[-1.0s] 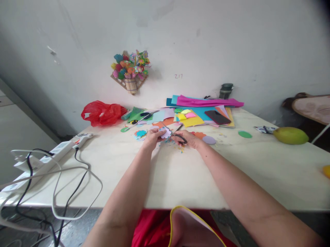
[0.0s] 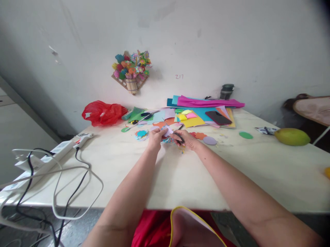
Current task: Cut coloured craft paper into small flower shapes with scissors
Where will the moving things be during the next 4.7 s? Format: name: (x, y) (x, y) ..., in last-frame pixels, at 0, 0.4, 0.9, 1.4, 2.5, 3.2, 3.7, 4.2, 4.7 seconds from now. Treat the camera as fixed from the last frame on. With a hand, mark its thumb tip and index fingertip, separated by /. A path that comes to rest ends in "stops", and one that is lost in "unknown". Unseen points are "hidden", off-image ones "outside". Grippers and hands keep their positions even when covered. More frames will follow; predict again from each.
black-handled scissors: (176, 134) (176, 134) (176, 134) (176, 136) (176, 134) (175, 130) (174, 133) (173, 128) (175, 127)
lilac paper flower: (168, 131) (168, 131) (167, 132) (166, 132) (165, 134) (169, 143) (169, 145) (165, 136) (164, 133)
left hand: (169, 128)/(164, 133) (169, 128)/(164, 133) (168, 130)/(162, 134) (167, 130)/(162, 133) (167, 132)/(161, 135) (171, 142)/(166, 144) (172, 144)/(167, 144) (169, 136)/(166, 138) (168, 134)/(166, 133)
right hand: (168, 136)/(174, 139) (167, 136)/(174, 139) (167, 137)/(174, 139) (166, 138)/(173, 139) (168, 138)/(172, 138) (172, 137)/(171, 132) (171, 140)/(170, 134) (169, 134)/(169, 127) (168, 131)/(171, 126)

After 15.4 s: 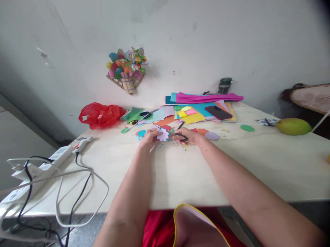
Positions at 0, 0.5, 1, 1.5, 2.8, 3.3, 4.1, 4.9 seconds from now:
lilac paper flower: (163, 134) (164, 133) (164, 131) (164, 131) (167, 138) (170, 141) (164, 130) (160, 129)
left hand: (162, 133)/(158, 134) (163, 131)/(159, 133) (163, 130)/(160, 132) (163, 130)/(158, 133) (167, 135)/(163, 137) (170, 139)/(169, 139) (165, 131)/(163, 131) (163, 131)/(161, 128)
right hand: (170, 139)/(175, 141) (169, 137)/(175, 139) (167, 137)/(174, 138) (165, 137)/(173, 139) (168, 135)/(172, 131) (171, 135)/(171, 129) (169, 134)/(172, 129) (170, 137)/(176, 139)

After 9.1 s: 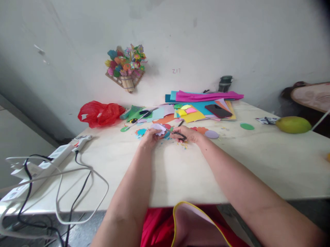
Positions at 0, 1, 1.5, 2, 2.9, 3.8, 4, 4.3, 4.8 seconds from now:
right hand: (170, 138)/(173, 138) (170, 136)/(172, 136) (171, 136)/(173, 137) (170, 137)/(173, 137) (167, 133)/(171, 135) (165, 132)/(169, 133) (165, 133)/(169, 133) (165, 133)/(169, 134) (168, 137)/(172, 133)

